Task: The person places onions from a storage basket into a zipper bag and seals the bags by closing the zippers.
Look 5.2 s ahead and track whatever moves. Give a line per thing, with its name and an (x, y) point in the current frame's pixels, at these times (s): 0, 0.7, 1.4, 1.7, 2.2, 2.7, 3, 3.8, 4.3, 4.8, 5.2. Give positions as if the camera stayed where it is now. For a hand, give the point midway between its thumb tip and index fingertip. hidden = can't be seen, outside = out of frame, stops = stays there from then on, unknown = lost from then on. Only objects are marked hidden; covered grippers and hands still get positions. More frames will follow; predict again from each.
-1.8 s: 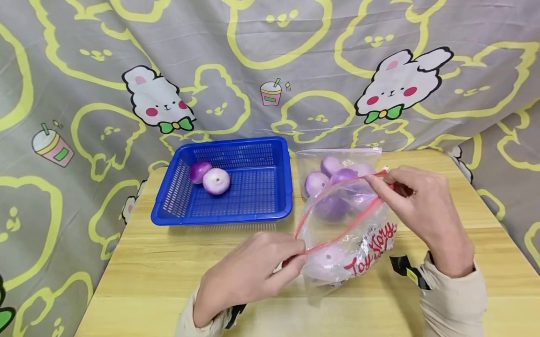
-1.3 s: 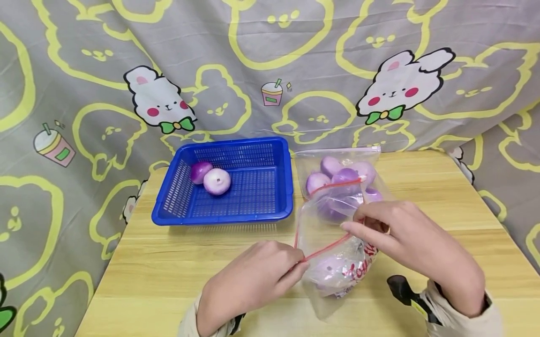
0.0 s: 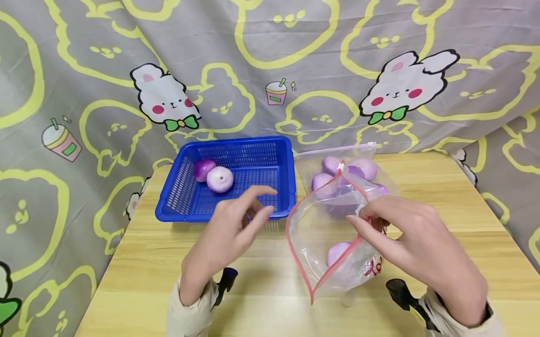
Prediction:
clear printed bag with red zipper: (336, 239) (321, 235) (315, 243) (321, 243) (323, 247) (328, 248) (329, 244) (323, 238) stops
pale purple and white onion: (220, 179) (220, 179) (220, 177) (222, 178) (224, 182) (226, 187) (227, 188) (224, 184) (228, 183) (230, 179) (232, 177)
left hand: (275, 204) (234, 181) (226, 176) (225, 179) (222, 182) (222, 188) (224, 187) (224, 183) (227, 182) (230, 179) (232, 178)
right hand: (360, 229) (337, 227) (324, 231) (327, 230) (327, 230) (335, 228) (338, 226) (335, 219) stops

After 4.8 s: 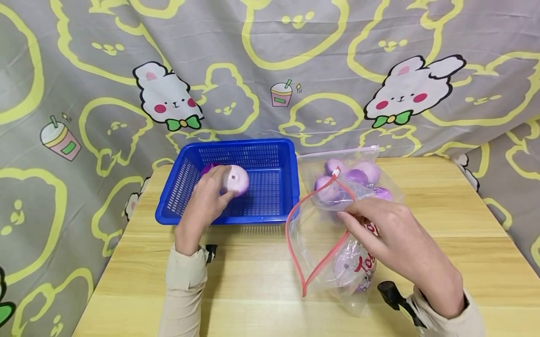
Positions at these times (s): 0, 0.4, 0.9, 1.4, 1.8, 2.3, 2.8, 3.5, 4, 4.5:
clear printed bag with red zipper: (333, 243) (333, 243) (334, 244) (334, 243) (334, 244) (338, 249) (341, 257) (343, 250) stops
pale purple and white onion: (235, 181) (237, 179) (243, 178) (250, 180) (265, 188) (310, 219) (324, 230) (315, 232) (338, 249) (338, 249)
left hand: (234, 181) (236, 180) (242, 180) (250, 182) (266, 190) (309, 224) (327, 235) (318, 234) (319, 234) (326, 238)
right hand: (344, 221) (345, 221) (345, 221) (345, 221) (345, 222) (344, 220) (351, 226) (370, 230) stops

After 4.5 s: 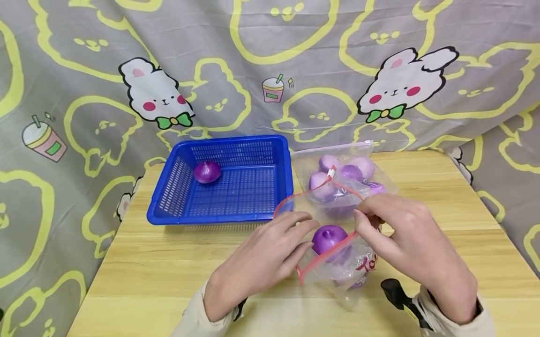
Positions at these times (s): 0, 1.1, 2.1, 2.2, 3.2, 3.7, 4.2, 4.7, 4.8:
dark purple onion: (207, 172) (207, 172) (207, 172) (207, 172) (207, 172) (205, 175) (206, 176) (207, 186) (208, 188)
left hand: (318, 236) (268, 199) (234, 193) (233, 192) (210, 177) (210, 177) (207, 175) (210, 182) (211, 184)
right hand: (363, 224) (356, 226) stops

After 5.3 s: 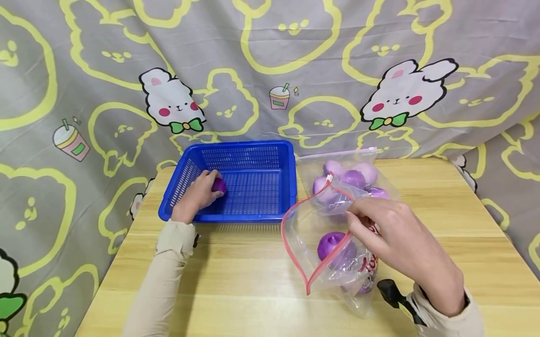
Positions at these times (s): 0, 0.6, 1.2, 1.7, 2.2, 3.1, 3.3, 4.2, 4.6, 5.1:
clear printed bag with red zipper: (331, 246) (331, 245) (330, 242) (329, 241) (329, 240) (329, 241) (328, 240) (330, 249) (324, 256) (325, 249)
pale purple and white onion: (335, 249) (335, 249) (335, 249) (335, 249) (335, 249) (335, 249) (335, 249) (335, 249) (329, 252) (320, 256)
dark purple onion: (217, 187) (223, 184) (235, 182) (245, 183) (250, 180) (267, 188) (277, 195) (317, 227) (321, 237) (329, 226)
left hand: (220, 186) (227, 182) (239, 181) (249, 183) (256, 182) (269, 192) (281, 204) (326, 236) (333, 241) (300, 225)
right hand: (353, 222) (354, 221) (352, 220) (351, 219) (351, 219) (352, 220) (352, 221) (351, 232) (338, 238) (359, 230)

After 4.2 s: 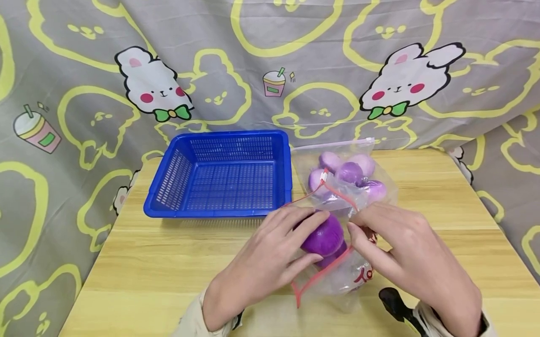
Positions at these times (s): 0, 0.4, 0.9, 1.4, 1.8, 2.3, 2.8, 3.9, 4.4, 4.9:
clear printed bag with red zipper: (333, 255) (327, 263) (329, 256) (335, 279) (348, 277) (341, 248) (340, 243) (379, 217) (357, 220) (349, 233)
pale purple and white onion: (331, 256) (326, 257) (320, 259) (326, 302) (336, 293) (352, 276) (347, 269) (367, 238) (342, 248) (327, 259)
dark purple onion: (321, 234) (326, 245) (337, 236) (333, 264) (340, 257) (333, 236) (331, 232) (372, 206) (344, 211) (329, 221)
left hand: (328, 238) (335, 243) (301, 230) (298, 220) (303, 229) (289, 215) (285, 208) (257, 193) (286, 188) (280, 202)
right hand: (356, 236) (343, 243) (367, 234) (376, 236) (361, 218) (412, 246) (387, 227) (422, 200) (393, 206) (405, 200)

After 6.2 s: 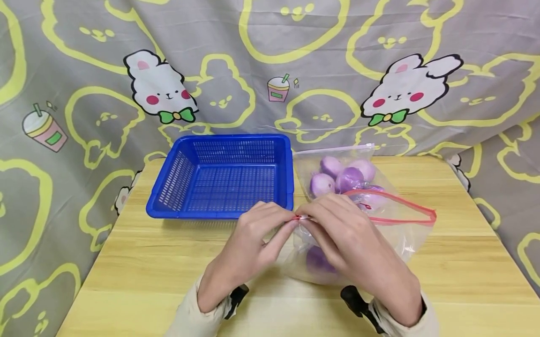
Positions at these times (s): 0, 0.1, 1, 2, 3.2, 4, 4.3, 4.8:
clear printed bag with red zipper: (354, 239) (354, 239) (355, 238) (355, 239) (350, 240) (347, 239) stops
left hand: (299, 223) (300, 224) (301, 224) (300, 224) (293, 222) (289, 219) (288, 219) (284, 216)
right hand: (299, 220) (300, 221) (305, 220) (306, 220) (314, 216) (321, 212) (323, 210) (327, 209)

